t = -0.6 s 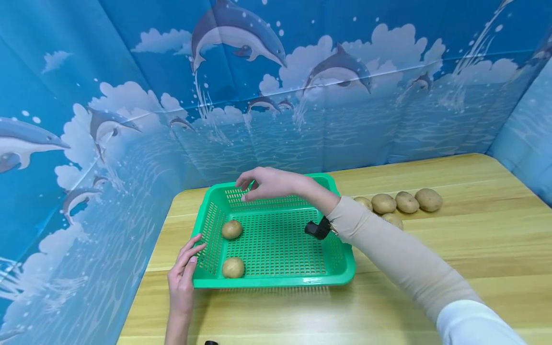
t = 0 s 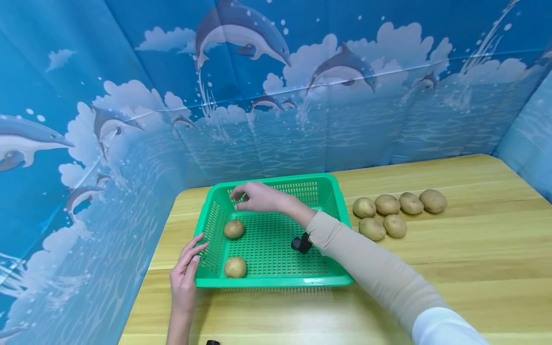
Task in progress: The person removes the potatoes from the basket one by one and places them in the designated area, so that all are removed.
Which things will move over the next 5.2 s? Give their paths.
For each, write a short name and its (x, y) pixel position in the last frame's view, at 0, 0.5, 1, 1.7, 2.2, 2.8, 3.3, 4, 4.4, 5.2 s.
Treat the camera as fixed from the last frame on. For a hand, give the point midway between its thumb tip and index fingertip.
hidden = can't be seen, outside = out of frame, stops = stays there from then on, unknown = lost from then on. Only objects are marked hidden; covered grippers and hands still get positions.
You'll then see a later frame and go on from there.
light brown potato: (234, 229) (234, 229) (234, 229) (233, 230) (233, 233) (235, 233) (232, 232) (228, 223) (229, 221) (236, 204)
right hand: (240, 204) (244, 213) (243, 221) (241, 228) (240, 234) (241, 234) (239, 232) (233, 226) (236, 223) (243, 206)

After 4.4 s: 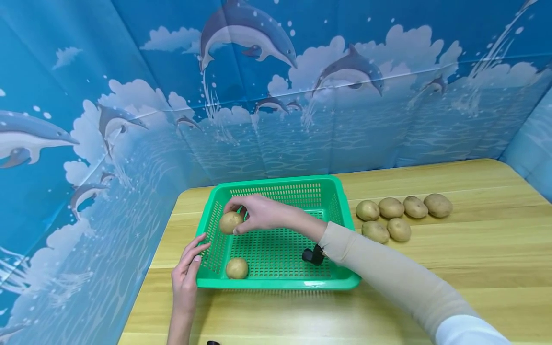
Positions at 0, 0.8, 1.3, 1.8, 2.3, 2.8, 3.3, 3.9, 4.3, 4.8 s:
light brown potato: (231, 222) (239, 206) (256, 197) (287, 199) (315, 202) (334, 206) (354, 214) (374, 224) (389, 231) (406, 237)
right hand: (238, 225) (246, 208) (265, 200) (296, 202) (325, 204) (344, 206) (363, 215) (382, 225) (396, 234) (413, 239)

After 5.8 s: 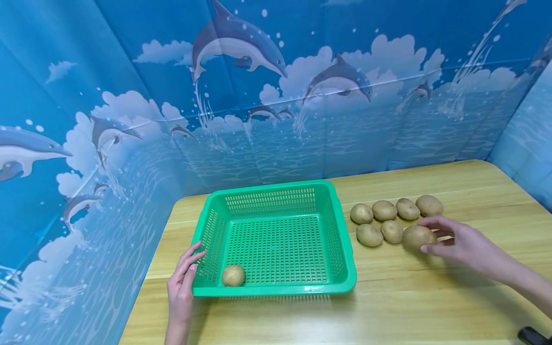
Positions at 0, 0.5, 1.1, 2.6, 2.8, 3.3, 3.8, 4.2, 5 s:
light brown potato: (419, 239) (423, 234) (417, 229) stops
right hand: (428, 235) (431, 231) (427, 226) (433, 226) (431, 226) (433, 225) (437, 222) (423, 221) (383, 225)

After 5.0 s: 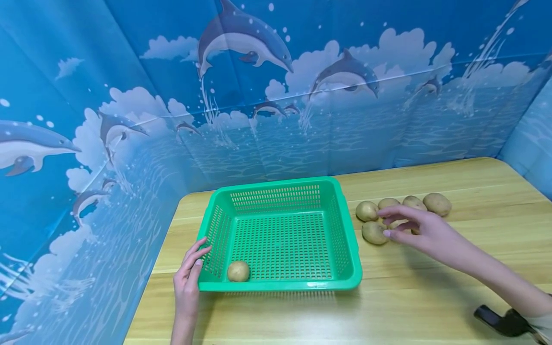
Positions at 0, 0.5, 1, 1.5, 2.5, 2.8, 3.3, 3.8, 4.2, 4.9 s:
right hand: (390, 223) (372, 223) (353, 222) (330, 223) (286, 220) (270, 215) (253, 217) (243, 236) (242, 253) (242, 272)

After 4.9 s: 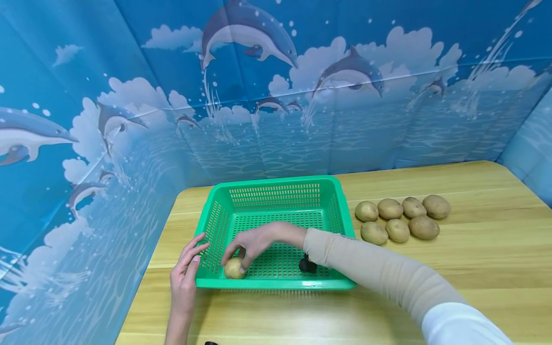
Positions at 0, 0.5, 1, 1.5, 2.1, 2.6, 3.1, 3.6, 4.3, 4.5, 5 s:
light brown potato: (235, 268) (235, 267) (237, 260) (231, 248) (228, 239) (227, 236) (230, 228) (237, 221) (253, 209) (262, 207) (288, 209)
right hand: (240, 269) (242, 269) (243, 264) (239, 251) (235, 243) (234, 241) (237, 233) (243, 224) (261, 213) (268, 211) (295, 212)

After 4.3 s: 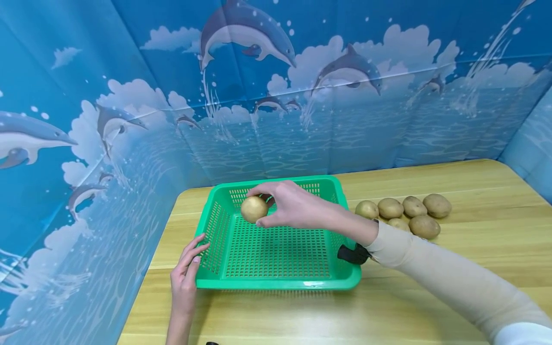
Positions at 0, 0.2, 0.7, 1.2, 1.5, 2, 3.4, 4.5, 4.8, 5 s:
light brown potato: (254, 210) (262, 208) (288, 209) (313, 211) (328, 213) (347, 215) (411, 214) (451, 222) (458, 223) (461, 225)
right hand: (261, 213) (269, 211) (295, 212) (320, 214) (335, 215) (354, 216) (417, 215) (458, 221) (466, 223) (468, 225)

